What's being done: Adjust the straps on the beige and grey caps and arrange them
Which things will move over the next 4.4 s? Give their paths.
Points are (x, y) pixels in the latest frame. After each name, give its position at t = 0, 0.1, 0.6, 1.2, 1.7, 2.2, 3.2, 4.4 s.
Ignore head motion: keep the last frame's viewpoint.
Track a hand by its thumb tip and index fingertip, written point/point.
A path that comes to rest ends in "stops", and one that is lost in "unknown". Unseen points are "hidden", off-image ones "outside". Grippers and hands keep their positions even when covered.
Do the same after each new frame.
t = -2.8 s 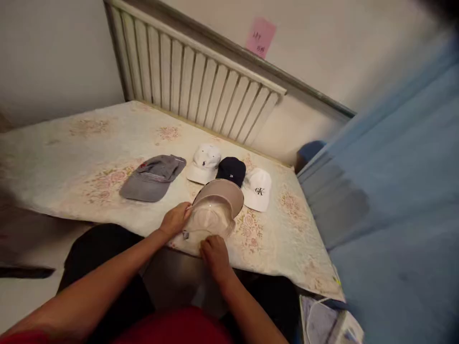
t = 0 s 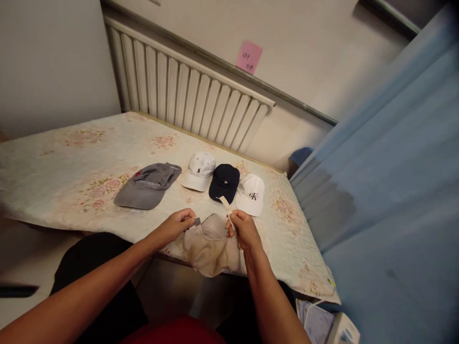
beige baseball cap: (212, 246) (212, 245) (204, 231) (196, 242) stops
left hand: (197, 219)/(194, 224) (198, 217)/(194, 224) (197, 198)/(192, 202) (198, 210)/(199, 210) (201, 218)/(203, 213) (203, 221)/(203, 217) (191, 212)/(194, 212) (193, 215)/(195, 214)
right hand: (231, 214)/(230, 218) (230, 214)/(230, 218) (223, 201)/(223, 204) (199, 214)/(205, 216) (204, 213)/(206, 219) (205, 215)/(206, 222) (204, 217)/(204, 223) (200, 218)/(199, 226)

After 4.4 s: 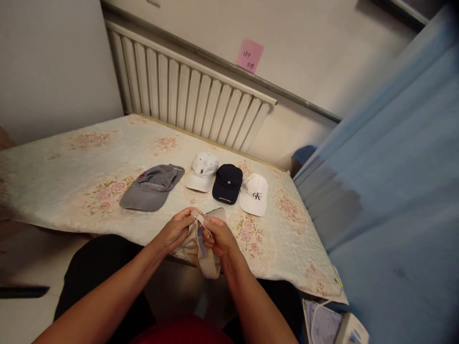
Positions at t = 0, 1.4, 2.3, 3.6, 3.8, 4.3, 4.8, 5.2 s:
left hand: (197, 217)/(200, 215) (203, 223)/(210, 221) (205, 230)/(210, 225) (205, 232)/(203, 226) (206, 236)/(203, 229) (207, 234)/(203, 230) (206, 236)/(205, 230) (208, 228)/(207, 228)
right hand: (205, 220)/(204, 227) (209, 228)/(209, 234) (212, 232)/(209, 234) (211, 238)/(210, 228) (210, 239)/(209, 230) (207, 240)/(207, 231) (204, 246)/(206, 234) (208, 240)/(209, 237)

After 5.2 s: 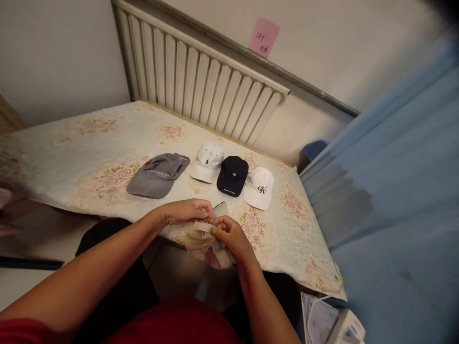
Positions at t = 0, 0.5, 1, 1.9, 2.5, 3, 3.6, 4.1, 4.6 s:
left hand: (212, 217)/(211, 218) (212, 221)/(212, 221) (208, 227)/(212, 226) (202, 230)/(205, 226) (198, 231)/(204, 227) (204, 231)/(206, 226) (208, 233)/(210, 228) (206, 232)/(209, 227) (209, 238)/(211, 231)
right hand: (211, 230)/(213, 226) (211, 230)/(213, 235) (212, 230)/(214, 235) (217, 246)/(214, 238) (218, 240)/(216, 236) (214, 239)/(211, 234) (210, 232)/(211, 230) (213, 233)/(210, 229) (209, 229)/(212, 230)

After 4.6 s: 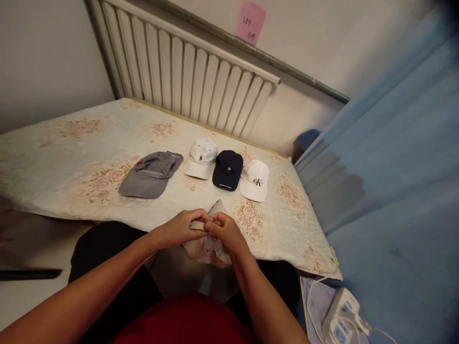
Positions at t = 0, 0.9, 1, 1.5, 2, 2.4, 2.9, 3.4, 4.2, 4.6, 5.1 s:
beige baseball cap: (208, 242) (207, 246) (207, 246) (207, 246) (209, 242) (212, 240) (206, 208) (203, 221) (201, 224) stops
left hand: (206, 233)/(208, 227) (211, 231)/(215, 226) (211, 232)/(215, 226) (211, 228)/(214, 227) (203, 232)/(206, 232) (199, 233)/(203, 232) (205, 191)/(205, 194) (212, 215)/(208, 216) (211, 221)/(208, 221) (210, 222)/(207, 222) (206, 227)/(203, 222)
right hand: (206, 225)/(208, 225) (208, 228)/(212, 232) (208, 228)/(211, 238) (206, 235)/(210, 239) (213, 235)/(213, 238) (228, 236)/(226, 235) (238, 186)/(233, 185) (225, 215)/(222, 209) (217, 221)/(210, 215) (214, 225)/(208, 219) (215, 227)/(207, 223)

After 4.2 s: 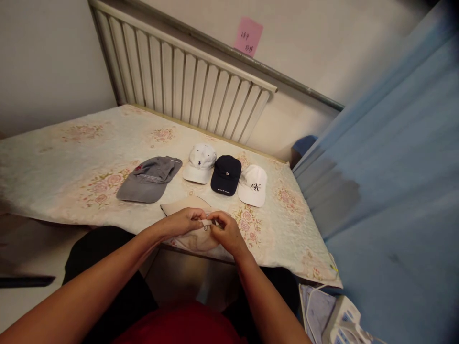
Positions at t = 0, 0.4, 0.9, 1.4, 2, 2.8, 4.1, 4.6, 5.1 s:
beige baseball cap: (198, 229) (197, 231) (197, 233) (198, 229) (210, 210) (223, 210) (224, 215) (217, 220) (219, 217)
left hand: (208, 226)/(205, 226) (207, 227)/(204, 227) (203, 231)/(200, 227) (203, 226)/(200, 220) (223, 210)/(216, 208) (238, 199)/(232, 189) (215, 215)/(213, 211) (219, 215)/(215, 209) (223, 220)/(216, 215)
right hand: (214, 226)/(207, 219) (211, 230)/(205, 224) (212, 232)/(204, 228) (223, 231)/(217, 226) (214, 234)/(224, 215) (217, 247)/(214, 235) (231, 209)/(235, 199) (223, 215)/(228, 198) (222, 217)/(227, 201)

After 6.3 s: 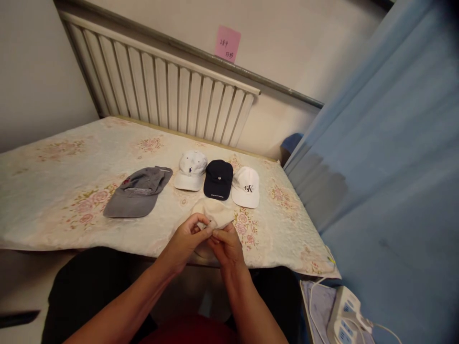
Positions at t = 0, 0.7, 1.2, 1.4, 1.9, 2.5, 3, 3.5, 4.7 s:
left hand: (214, 228)/(210, 227) (209, 223)/(205, 233) (208, 229)/(201, 231) (207, 228)/(199, 231) (204, 230)/(199, 231) (206, 225)/(204, 232) (204, 230)/(201, 232) (204, 231)/(202, 232) (206, 228)/(203, 230)

